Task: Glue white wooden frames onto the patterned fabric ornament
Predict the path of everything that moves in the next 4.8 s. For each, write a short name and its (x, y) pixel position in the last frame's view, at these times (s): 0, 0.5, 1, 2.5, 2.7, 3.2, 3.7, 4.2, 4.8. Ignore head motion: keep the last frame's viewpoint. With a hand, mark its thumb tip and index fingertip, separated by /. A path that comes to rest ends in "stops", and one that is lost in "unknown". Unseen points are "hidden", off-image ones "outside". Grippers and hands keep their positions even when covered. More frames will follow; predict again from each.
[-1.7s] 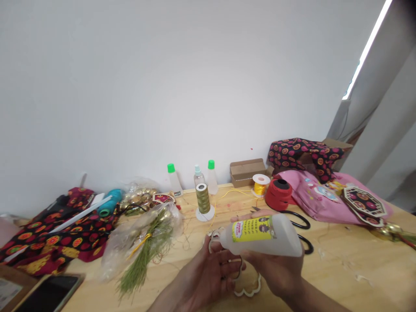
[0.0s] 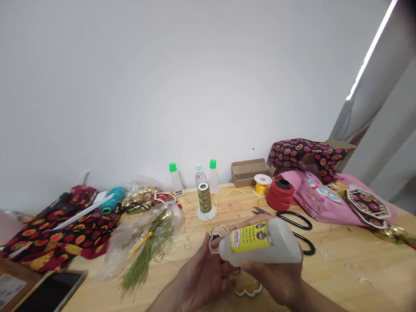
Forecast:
glue bottle with yellow label: (259, 242) (271, 209) (268, 217) (272, 204) (273, 206) (269, 219) stops
white scalloped wooden frame: (224, 250) (217, 244) (218, 246) (215, 245) (216, 246) (215, 245) (212, 242) (209, 239) (209, 238)
left hand: (211, 231)/(233, 238) (202, 227)/(226, 228) (204, 233)/(227, 229) (200, 235)/(225, 226) (201, 236)/(227, 228) (199, 233)/(224, 227) (197, 230)/(222, 223) (195, 228)/(221, 223) (194, 227)/(220, 222)
right hand: (243, 266)/(252, 227) (255, 215)/(264, 205) (249, 226)/(256, 211) (260, 207)/(266, 196) (259, 210)/(265, 196) (249, 230)/(257, 210) (249, 231)/(255, 208) (250, 232)/(258, 206) (247, 237)/(253, 211)

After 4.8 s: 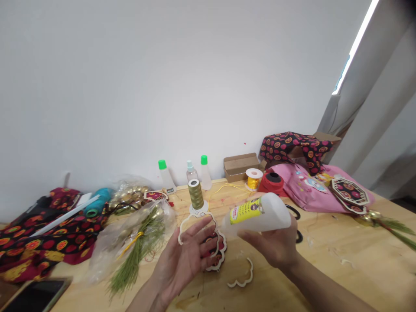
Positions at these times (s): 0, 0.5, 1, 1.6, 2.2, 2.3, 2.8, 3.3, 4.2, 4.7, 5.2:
glue bottle with yellow label: (256, 215) (254, 216) (255, 216) (253, 218) (253, 221) (256, 220) (249, 226) (248, 236) (257, 205) (243, 210) (246, 219)
white scalloped wooden frame: (198, 235) (198, 235) (197, 234) (196, 236) (194, 233) (194, 233) (194, 233) (193, 231) (191, 229) (197, 228) (207, 248)
left hand: (182, 225)/(210, 218) (182, 226)/(210, 218) (181, 225)/(209, 216) (179, 224)/(208, 216) (178, 222)/(207, 214) (178, 223)/(207, 214) (179, 223)/(206, 214) (178, 221)/(204, 213) (174, 221)/(201, 212) (190, 229)/(198, 213) (211, 259)/(209, 222)
right hand: (236, 231)/(242, 205) (236, 235)/(241, 209) (236, 235)/(241, 209) (236, 237)/(243, 207) (235, 240)/(244, 207) (236, 239)/(244, 206) (232, 246)/(241, 212) (232, 259)/(241, 220) (246, 212)/(250, 197) (240, 200)/(237, 202) (235, 208)/(244, 219)

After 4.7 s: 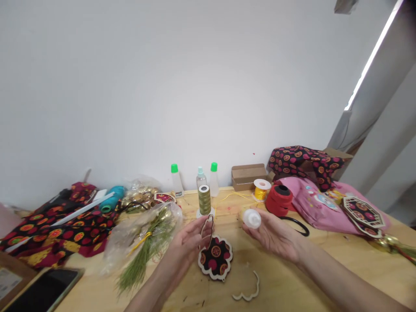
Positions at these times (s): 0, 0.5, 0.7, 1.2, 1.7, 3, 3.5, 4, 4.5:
glue bottle with yellow label: (252, 219) (255, 229) (254, 224) stops
white scalloped wooden frame: (207, 232) (214, 255) (214, 256) (216, 255) (222, 279) (216, 256) (217, 257) (217, 259) (216, 260)
left hand: (202, 233)/(208, 218) (218, 267)/(217, 228) (216, 267)/(216, 228) (222, 260)/(211, 217) (227, 300)/(198, 240) (218, 267)/(200, 231) (216, 273)/(203, 236) (217, 270)/(205, 236) (212, 281)/(203, 236)
right hand: (248, 209)/(245, 211) (243, 217)/(253, 229) (245, 217)/(252, 229) (261, 211)/(264, 227) (243, 304)/(240, 276) (235, 263)/(222, 239) (231, 263)/(224, 238) (231, 265)/(225, 240) (231, 268)/(225, 240)

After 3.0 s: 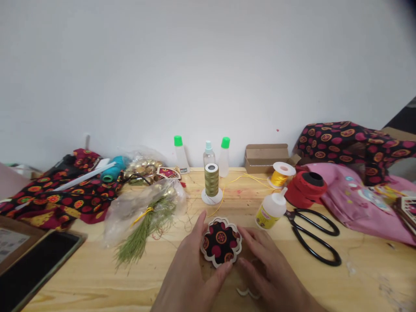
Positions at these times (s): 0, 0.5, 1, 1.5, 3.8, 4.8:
left hand: (222, 257)/(203, 214) (219, 261)/(206, 220) (221, 259)/(209, 219) (214, 267)/(206, 221) unknown
right hand: (242, 256)/(229, 228) (236, 252)/(230, 224) (237, 252)/(230, 224) (235, 255)/(230, 225) (240, 255)/(234, 225) (238, 275)/(237, 222)

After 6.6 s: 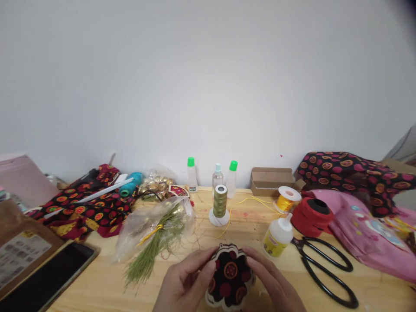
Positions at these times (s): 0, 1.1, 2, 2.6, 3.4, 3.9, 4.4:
white scalloped wooden frame: (229, 278) (228, 277) (229, 279) (229, 281) (234, 274) (238, 268) (236, 269)
flower-shaped patterned fabric ornament: (229, 276) (229, 275) (229, 276) (229, 279) (234, 273) (238, 268) (236, 269)
left hand: (223, 262)/(226, 249) (224, 252)/(226, 243) (219, 253)/(222, 244) (223, 254)/(225, 242) (216, 249)/(221, 234) (223, 269)/(223, 239) (226, 270)/(221, 238)
right hand: (245, 304)/(246, 261) (242, 303)/(244, 262) (255, 291)/(243, 261) (249, 273)/(238, 286) (252, 266)/(252, 287) (257, 258)/(259, 282) (255, 262)/(254, 281)

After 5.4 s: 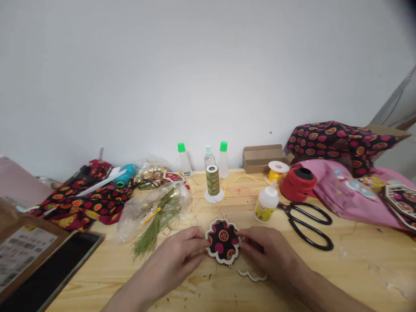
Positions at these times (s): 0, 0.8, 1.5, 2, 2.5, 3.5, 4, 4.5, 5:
white scalloped wooden frame: (252, 264) (252, 264) (252, 264) (258, 261) (221, 246) stops
left hand: (203, 252)/(217, 251) (207, 251)/(213, 255) (209, 250)/(212, 254) (200, 244)/(210, 239) (202, 260)/(216, 224) (207, 255)/(218, 228) stops
right hand: (240, 242)/(232, 240) (240, 244)/(233, 246) (241, 244)/(234, 245) (267, 269)/(270, 279) (233, 265)/(234, 269) (232, 259)/(230, 251) (234, 271)/(234, 240) (235, 263)/(234, 247) (236, 254)/(236, 247)

